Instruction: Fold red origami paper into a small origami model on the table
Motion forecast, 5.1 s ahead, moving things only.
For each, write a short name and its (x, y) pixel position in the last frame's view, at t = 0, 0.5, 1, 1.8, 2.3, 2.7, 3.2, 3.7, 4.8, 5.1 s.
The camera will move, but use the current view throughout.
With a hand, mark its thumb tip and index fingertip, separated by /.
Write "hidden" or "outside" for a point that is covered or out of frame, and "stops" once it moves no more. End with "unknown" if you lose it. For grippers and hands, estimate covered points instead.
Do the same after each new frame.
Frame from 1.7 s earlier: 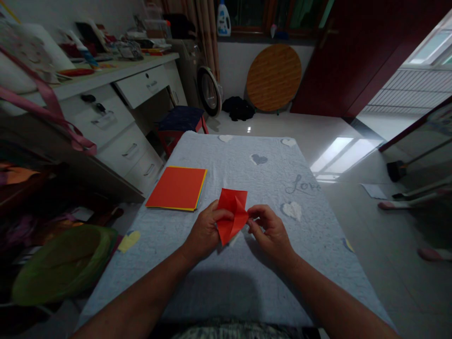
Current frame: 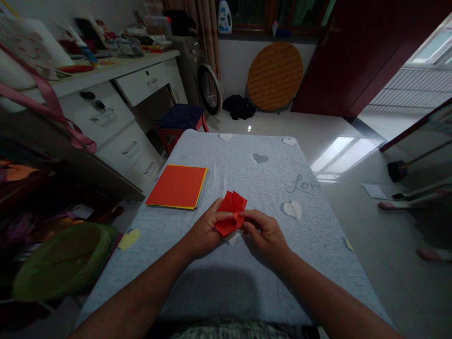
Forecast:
folded red origami paper: (231, 212) (233, 211) (231, 213) (232, 215) (232, 214) (235, 212) (237, 219) (236, 218) (236, 211) (234, 207)
left hand: (240, 230)/(246, 220) (239, 227)/(242, 226) (240, 229)/(244, 224) (240, 231)/(246, 224) (238, 229)/(240, 225) (234, 226)/(240, 222) (235, 231)/(241, 232) (236, 230)/(230, 194) (242, 229)/(242, 216) (240, 223)/(225, 189)
right hand: (245, 224)/(238, 218) (246, 223)/(241, 222) (245, 226)/(241, 220) (245, 226)/(238, 219) (245, 226)/(238, 221) (246, 227)/(239, 225) (245, 219)/(244, 221) (245, 220)/(243, 222) (245, 218)/(247, 218) (246, 223)/(242, 218)

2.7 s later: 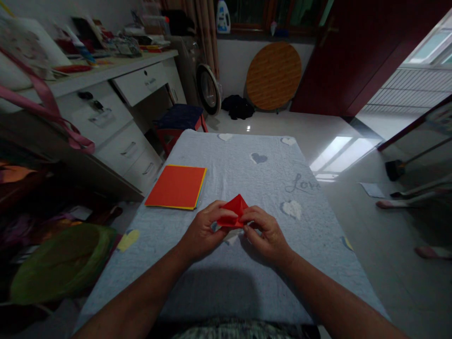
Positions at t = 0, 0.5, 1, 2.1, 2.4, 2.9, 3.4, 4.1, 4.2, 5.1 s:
left hand: (233, 226)/(239, 221) (235, 231)/(241, 232) (236, 230)/(229, 194) (242, 228)/(242, 216) (240, 223)/(224, 189) (239, 220)/(226, 192) (233, 220)/(226, 201) (236, 223)/(239, 221) (235, 222)/(239, 220) (234, 220)/(235, 219)
right hand: (246, 227)/(238, 225) (245, 219)/(243, 221) (244, 220)/(243, 222) (244, 218)/(247, 217) (245, 223)/(242, 218) (244, 223)/(239, 223) (246, 220)/(241, 221) (245, 224)/(238, 224) (245, 224)/(239, 220) (245, 224)/(243, 221)

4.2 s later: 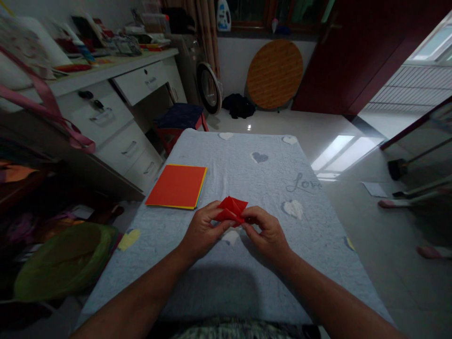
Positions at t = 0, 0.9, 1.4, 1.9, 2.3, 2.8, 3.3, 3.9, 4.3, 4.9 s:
folded red origami paper: (232, 210) (229, 208) (233, 208) (233, 209) (233, 212) (230, 217) (229, 219) (228, 228) (229, 225) (228, 225)
left hand: (236, 222)/(239, 219) (234, 220)/(235, 219) (237, 222)/(239, 221) (237, 221)/(238, 220) (233, 218)/(232, 215) (233, 221)/(224, 199) (233, 221)/(230, 198) (233, 224)/(231, 219) (227, 215)/(225, 206) (226, 219)/(226, 213)
right hand: (245, 224)/(240, 219) (245, 223)/(244, 221) (245, 223)/(241, 225) (243, 223)/(241, 216) (244, 221)/(237, 219) (242, 222)/(238, 224) (240, 225)/(234, 229) (240, 230)/(233, 233) (240, 228)/(241, 232) (242, 227)/(242, 232)

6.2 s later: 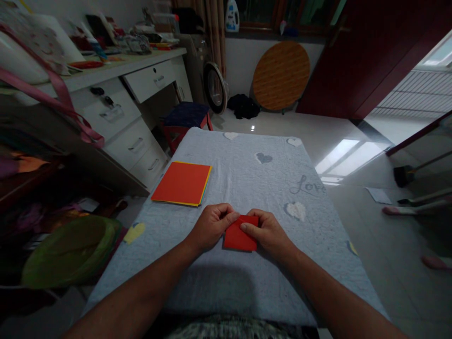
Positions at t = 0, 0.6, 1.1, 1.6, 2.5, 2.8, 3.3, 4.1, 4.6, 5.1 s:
folded red origami paper: (241, 233) (243, 225) (243, 218) (236, 214) (237, 212) (239, 214) (238, 213) (240, 215) (238, 212) (238, 211)
left hand: (238, 214)/(232, 225) (246, 221)/(241, 220) (247, 228)/(246, 225) (239, 221)/(239, 219) (234, 217)/(232, 201) (234, 218)/(237, 209) (238, 222)/(237, 208) (240, 223)/(244, 225) stops
right hand: (239, 226)/(245, 226) (240, 226)/(245, 228) (243, 220)/(240, 223) (254, 212)/(255, 214) (253, 223)/(246, 212) (253, 223)/(249, 217) (252, 223)/(248, 218) (260, 217)/(257, 209) (254, 214)/(254, 216) (252, 216)/(252, 216)

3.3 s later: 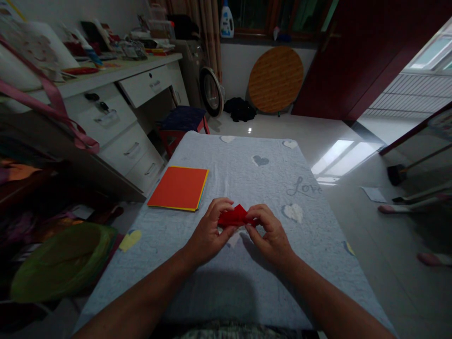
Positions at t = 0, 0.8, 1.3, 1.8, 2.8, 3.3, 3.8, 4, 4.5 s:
folded red origami paper: (235, 217) (237, 219) (235, 216) (236, 215) (236, 215) (245, 217) (247, 212) stops
left hand: (235, 226)/(234, 212) (238, 227)/(241, 228) (240, 226)/(241, 224) (240, 226)/(239, 227) (241, 226)/(242, 226) (241, 227)/(245, 231) (246, 223)/(247, 226) stops
right hand: (250, 226)/(245, 222) (257, 220)/(254, 212) (251, 218)/(251, 219) (249, 220)/(249, 220) (252, 217)/(251, 218) (254, 219)/(259, 223) (258, 210)/(260, 216) stops

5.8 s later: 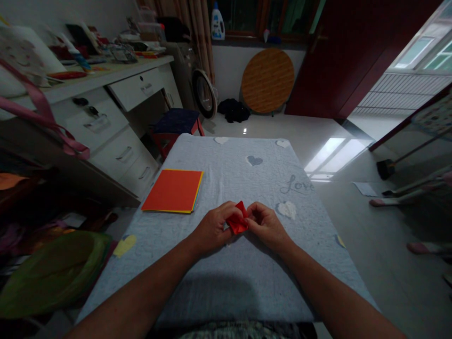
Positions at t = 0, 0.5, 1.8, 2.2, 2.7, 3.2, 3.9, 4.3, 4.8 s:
left hand: (244, 229)/(245, 226) (246, 234)/(245, 234) (242, 223)/(243, 223) (243, 223)/(243, 220) (241, 221)/(241, 223) (239, 219)/(239, 221) (238, 221)/(238, 221) (237, 217)/(233, 201) (243, 220)/(234, 194)
right hand: (243, 220)/(247, 219) (246, 217)/(248, 220) (250, 220)/(246, 219) (250, 223)/(241, 220) (247, 223)/(240, 220) (252, 217)/(248, 217) (249, 221)/(245, 224) (243, 224)/(245, 229) (242, 221)/(245, 227)

